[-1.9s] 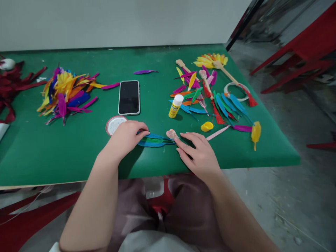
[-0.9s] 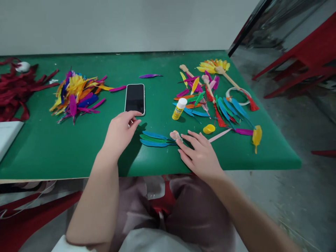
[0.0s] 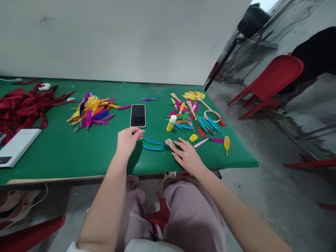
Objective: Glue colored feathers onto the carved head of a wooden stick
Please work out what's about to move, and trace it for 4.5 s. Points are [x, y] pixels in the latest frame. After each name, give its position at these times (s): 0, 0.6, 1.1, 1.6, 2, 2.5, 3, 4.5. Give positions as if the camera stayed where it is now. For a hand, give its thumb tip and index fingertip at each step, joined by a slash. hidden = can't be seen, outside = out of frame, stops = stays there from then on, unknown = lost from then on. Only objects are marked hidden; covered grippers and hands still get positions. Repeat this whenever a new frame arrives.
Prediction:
left hand: [143, 131]/[143, 133] [143, 132]/[146, 131] [144, 132]/[145, 132] [141, 131]/[142, 134] [136, 130]/[138, 132] [137, 131]/[139, 134] [136, 131]/[139, 134] [143, 133]/[144, 133]
right hand: [174, 153]/[169, 146] [174, 152]/[169, 146] [175, 151]/[168, 145] [173, 152]/[168, 145] [173, 153]/[168, 144] [173, 152]/[169, 145] [173, 151]/[169, 146] [184, 151]/[187, 155]

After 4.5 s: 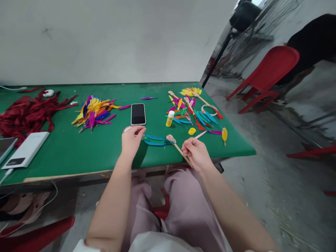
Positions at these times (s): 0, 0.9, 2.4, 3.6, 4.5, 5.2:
right hand: [182, 141]/[186, 146] [189, 142]/[192, 148] [201, 146]/[194, 146] [186, 149]/[189, 154] [182, 153]/[182, 151] [199, 144]/[186, 145]

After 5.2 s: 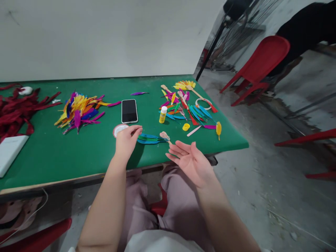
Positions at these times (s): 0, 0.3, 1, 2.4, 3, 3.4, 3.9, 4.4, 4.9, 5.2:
wooden stick with blue and green feathers and red tassel: [168, 141] [168, 141] [168, 141] [169, 132] [162, 130] [165, 128] [158, 105] [157, 107] [167, 114] [167, 112]
left hand: [140, 129]/[142, 128] [141, 129]/[142, 128] [139, 128]/[141, 128] [165, 146]/[166, 147] [167, 137]/[168, 134] [164, 135]/[167, 135] [151, 115]/[157, 104] [154, 117]/[155, 110] [169, 120]/[164, 119] [168, 119]/[163, 119]
right hand: [193, 142]/[179, 143] [182, 148]/[182, 142] [199, 142]/[203, 133] [179, 153]/[182, 166] [173, 153]/[171, 154] [189, 103]/[179, 104] [203, 95]/[198, 97] [197, 99]/[193, 101] [172, 108]/[170, 109] [167, 112]/[165, 115]

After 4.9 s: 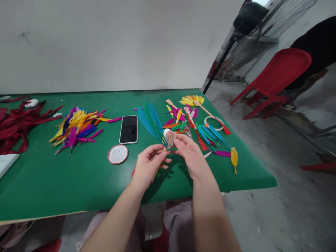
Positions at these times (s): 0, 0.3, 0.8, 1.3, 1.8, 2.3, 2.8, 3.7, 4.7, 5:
wooden stick with blue and green feathers and red tassel: [166, 148] [167, 146] [165, 146] [160, 150] [158, 152] stops
left hand: [169, 152]/[164, 148] [168, 151]/[163, 148] [169, 151]/[163, 149] [140, 133]/[135, 128] [136, 133]/[130, 130] [136, 132]/[128, 129] [137, 133]/[128, 126] [137, 133]/[129, 127] [137, 134]/[131, 135] [137, 134]/[131, 135]
right hand: [174, 138]/[171, 136] [167, 141]/[165, 144] [162, 143]/[162, 143] [157, 147]/[156, 143] [154, 150]/[153, 148] stops

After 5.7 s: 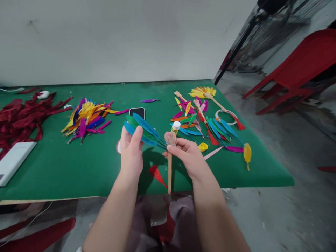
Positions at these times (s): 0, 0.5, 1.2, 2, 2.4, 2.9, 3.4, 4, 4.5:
wooden stick with blue and green feathers and red tassel: [170, 148] [178, 147] [173, 151] [172, 159] stops
left hand: [140, 126]/[138, 122] [129, 126]/[137, 120] [120, 132]/[112, 124] [134, 132]/[129, 125] [143, 134]/[139, 126] [150, 134]/[149, 128] [166, 138]/[166, 132] [169, 137]/[172, 132] [168, 137]/[171, 132]
right hand: [166, 146]/[165, 144] [177, 146]/[174, 144] [168, 150]/[170, 151] [178, 151]/[178, 150] [196, 143]/[195, 143] [236, 137]/[231, 144] [234, 126]/[228, 133] [193, 128]/[195, 129] [191, 122]/[192, 117]

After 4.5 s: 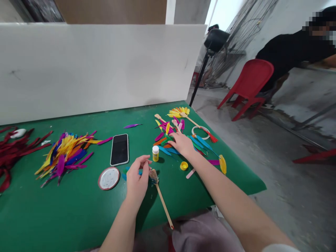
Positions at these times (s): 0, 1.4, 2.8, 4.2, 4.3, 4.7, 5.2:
turquoise blue feather: hidden hidden hidden [205, 137] [204, 136] [199, 133] [182, 147]
left hand: [146, 163]/[149, 157] [141, 163]/[145, 157] [170, 210]/[173, 217] [169, 207]/[165, 217] stops
right hand: [170, 142]/[170, 137] [177, 135]/[176, 137] [182, 127]/[181, 128] [205, 145]/[206, 146] [204, 144]/[205, 145] [195, 143]/[197, 144] [182, 157]/[189, 158]

